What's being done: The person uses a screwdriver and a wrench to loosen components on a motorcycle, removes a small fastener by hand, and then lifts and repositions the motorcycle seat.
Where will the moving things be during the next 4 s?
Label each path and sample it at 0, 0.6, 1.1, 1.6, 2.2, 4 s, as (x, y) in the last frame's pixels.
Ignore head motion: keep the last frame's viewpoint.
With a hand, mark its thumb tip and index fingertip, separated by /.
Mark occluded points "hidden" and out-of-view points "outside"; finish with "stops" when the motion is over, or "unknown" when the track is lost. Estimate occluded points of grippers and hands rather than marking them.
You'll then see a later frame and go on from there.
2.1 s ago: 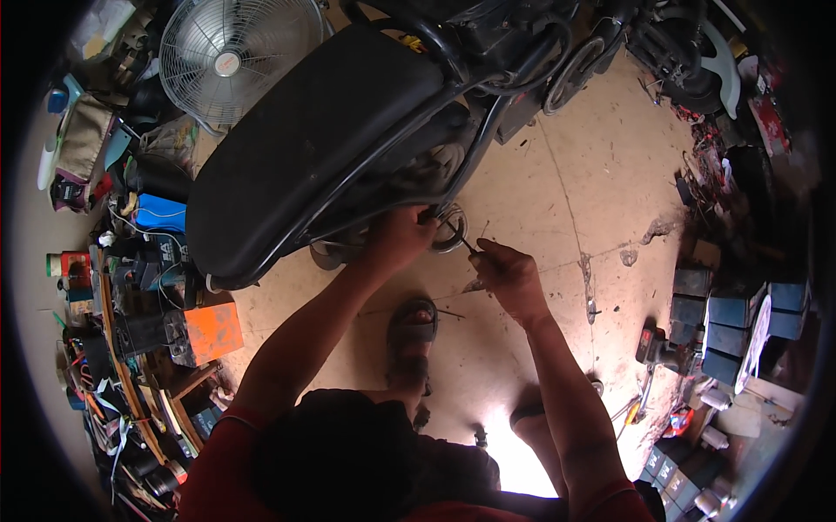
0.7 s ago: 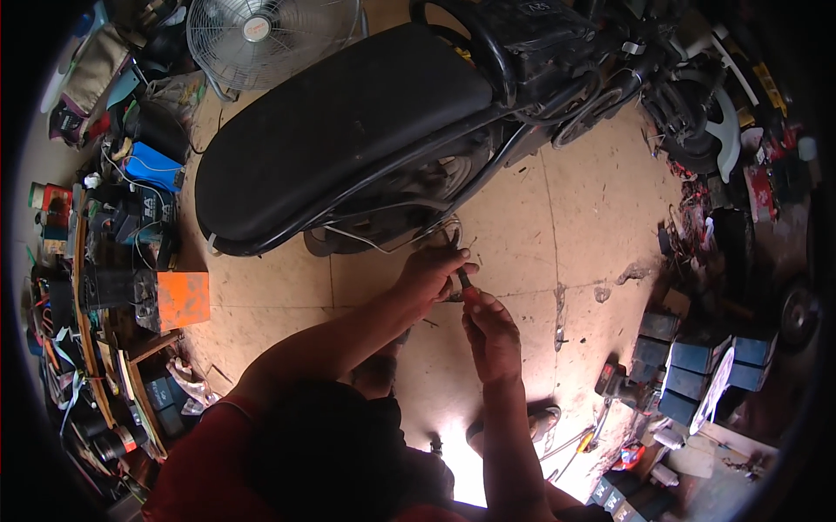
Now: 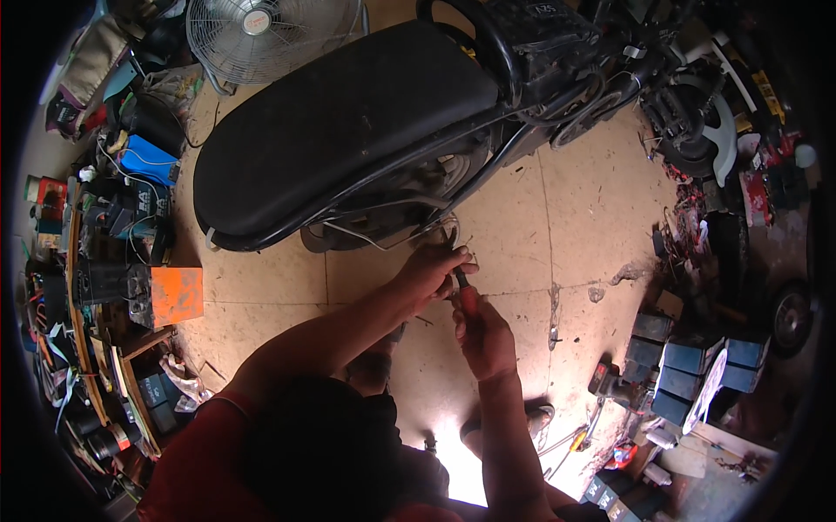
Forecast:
red-handled screwdriver: (461, 277) (453, 273) (448, 300) (712, 439) outside (624, 401)
small metal screw: hidden hidden (477, 228) (765, 424) (708, 509) hidden
left hand: (464, 253)/(469, 262) (458, 257)/(461, 265) (461, 285)/(463, 299) (758, 420)/(741, 407) (698, 520)/(700, 505) (648, 390)/(640, 387)
right hand: (479, 303)/(468, 292) (461, 247)/(471, 235) (477, 237)/(482, 232) (754, 447)/(764, 412) (698, 518)/(714, 507) (481, 501)/(474, 507)

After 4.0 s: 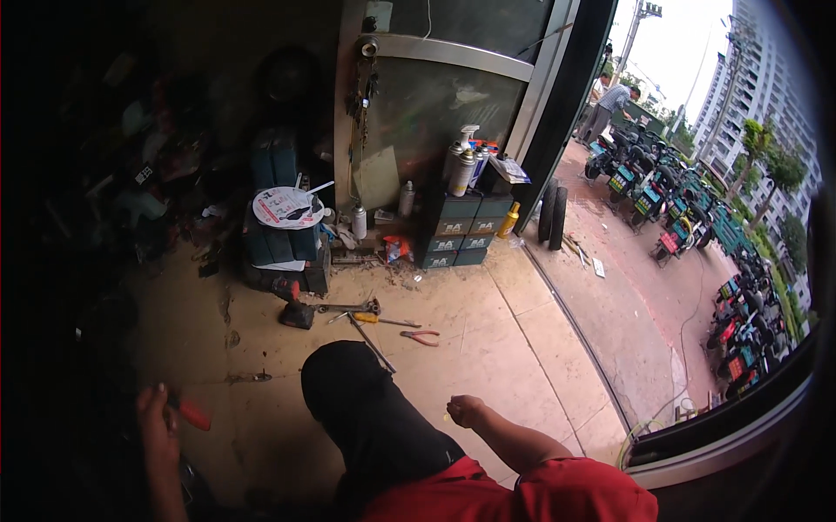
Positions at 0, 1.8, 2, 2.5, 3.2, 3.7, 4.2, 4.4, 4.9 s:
red-handled screwdriver: (172, 398) (142, 351) (147, 356) (162, 388) (170, 394) (151, 406) (184, 449) (203, 458) (205, 467)
small metal screw: hidden (145, 417) (144, 413) (130, 409) (130, 411) (119, 415) (156, 447) (185, 461) hidden
left hand: (161, 386)/(159, 394) (134, 411)/(135, 387) (141, 414)/(135, 387) (119, 406)/(122, 393) (118, 404)/(123, 394) (109, 408)/(112, 401) (148, 445)/(154, 447) (176, 459)/(181, 460) (195, 471)/(187, 471)
right hand: (447, 393)/(456, 397) (174, 380)/(171, 374) (177, 377)/(171, 368) (192, 391)/(173, 377) (200, 395)/(188, 383) (166, 393)/(169, 400) (197, 447)/(197, 449) (214, 455)/(214, 457) (213, 462)/(216, 465)

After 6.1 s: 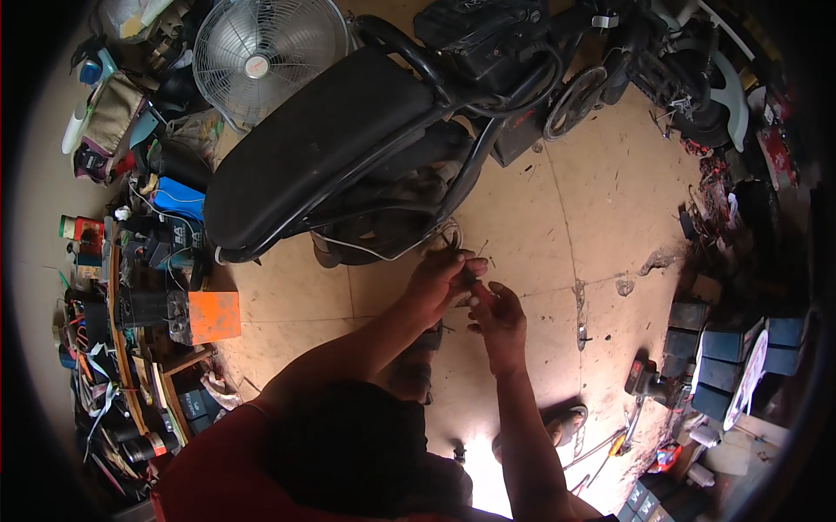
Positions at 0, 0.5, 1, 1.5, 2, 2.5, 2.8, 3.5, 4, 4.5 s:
left hand: (461, 255)/(472, 255) (464, 253)/(472, 255) (463, 255)/(470, 257) (466, 262)/(471, 260) (465, 260)/(472, 258) (468, 259)/(476, 256) (460, 256)/(467, 258) outside/(403, 0) outside/(413, 16) outside/(414, 29)
right hand: (493, 289)/(478, 291) (501, 290)/(480, 289) (498, 289)/(477, 295) (490, 290)/(480, 288) (493, 288)/(481, 286) (490, 294)/(481, 294) (482, 289)/(473, 283) (474, 281)/(470, 274) (465, 281)/(467, 270) (477, 275)/(470, 272)

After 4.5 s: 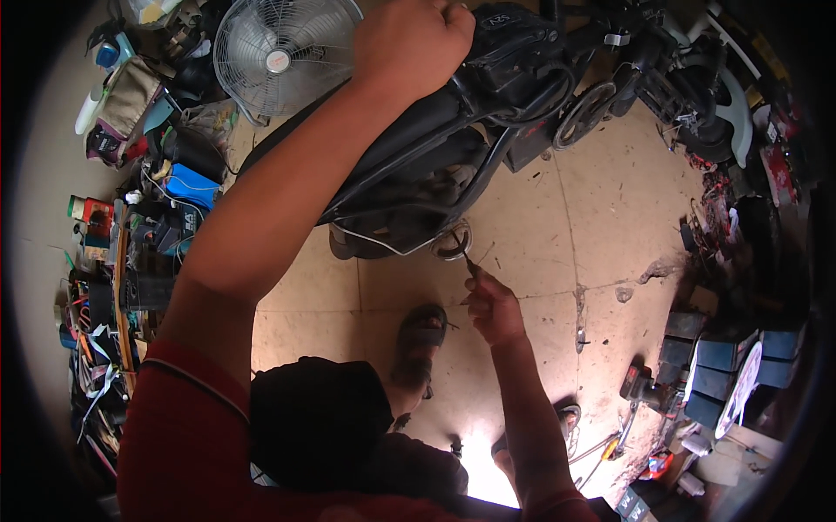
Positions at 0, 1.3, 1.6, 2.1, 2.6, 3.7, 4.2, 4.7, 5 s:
red-handled screwdriver: (472, 268) (481, 264) (585, 347) (592, 414) (592, 430) stops
metal T-handle socket wrench: (590, 452) (590, 452) (590, 452) (590, 452) (601, 451) (666, 509) (671, 510) (477, 336) (476, 314)
left hand: (462, 11)/(439, 40) (445, 7)/(438, 25) outside/(431, 8) outside outside (477, 80)/(485, 29) (474, 358)/(477, 335) (484, 290)/(499, 304) (484, 291)/(498, 302)
right hand: (484, 273)/(478, 270) (484, 276)/(481, 269) (579, 357)/(574, 349) (581, 422)/(584, 419) (584, 453)/(587, 452) (676, 495)/(678, 478) (680, 474)/(699, 426) (496, 378)/(503, 348) (501, 364)/(499, 346)

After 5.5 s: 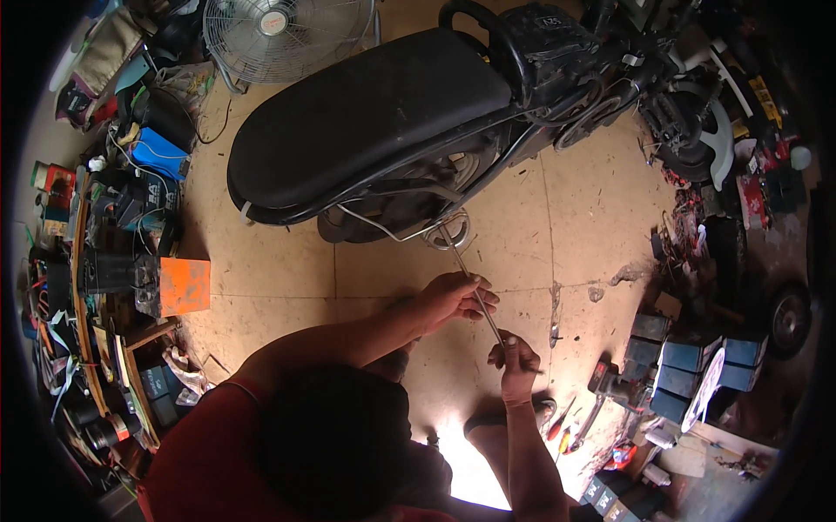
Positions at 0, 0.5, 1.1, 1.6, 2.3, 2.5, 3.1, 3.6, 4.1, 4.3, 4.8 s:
left hand: (476, 278)/(487, 288) (477, 273)/(484, 285) (478, 268)/(483, 281) (477, 264)/(480, 279) (475, 263)/(480, 276) (477, 260)/(484, 273) (502, 380)/(481, 388) (496, 400)/(521, 370) (537, 379)/(528, 371) (542, 371)/(531, 363) (533, 353)/(525, 353)
right hand: (514, 339)/(500, 331) (516, 367)/(531, 343) (516, 362)/(517, 352) (514, 369)/(525, 349) (532, 366)/(553, 346) (538, 353)/(551, 329) (506, 339)/(510, 329) (489, 347)/(496, 331) (500, 336)/(503, 327) (509, 330)/(505, 326) (511, 337)/(508, 351)

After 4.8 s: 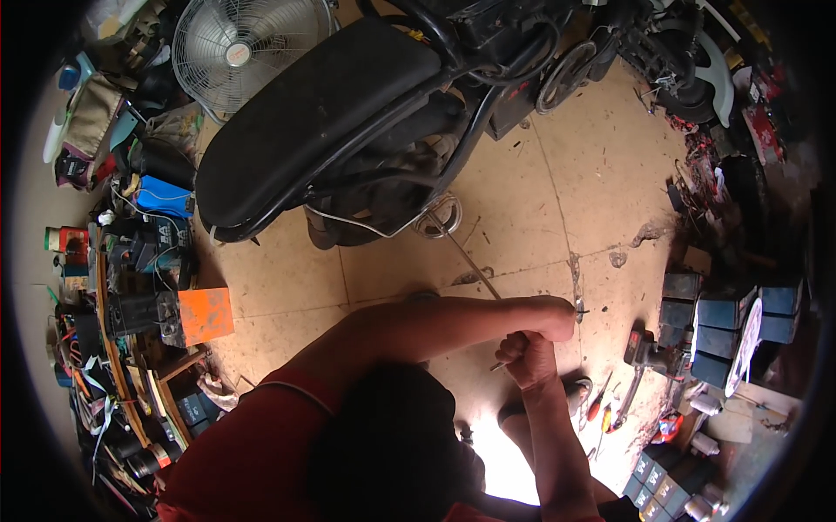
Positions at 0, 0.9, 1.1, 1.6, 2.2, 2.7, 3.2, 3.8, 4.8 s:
metal T-handle socket wrench: (478, 271) (504, 297) (524, 302) (518, 299) stops
left hand: (555, 332)/(548, 333) (324, 273)/(323, 266) (252, 266)/(254, 261) (325, 298)/(306, 265) (335, 143)/(327, 132) (359, 163)/(347, 121) (368, 174)/(363, 136) (342, 218)/(338, 179) (352, 221)/(342, 204)
right hand: (524, 319)/(524, 334) (534, 331)/(530, 338) (528, 305)/(530, 311) (643, 218)/(646, 215) (625, 427)/(644, 383) (572, 379)/(586, 330) (397, 228)/(393, 237) (387, 192)/(375, 193) (406, 240)/(400, 232)

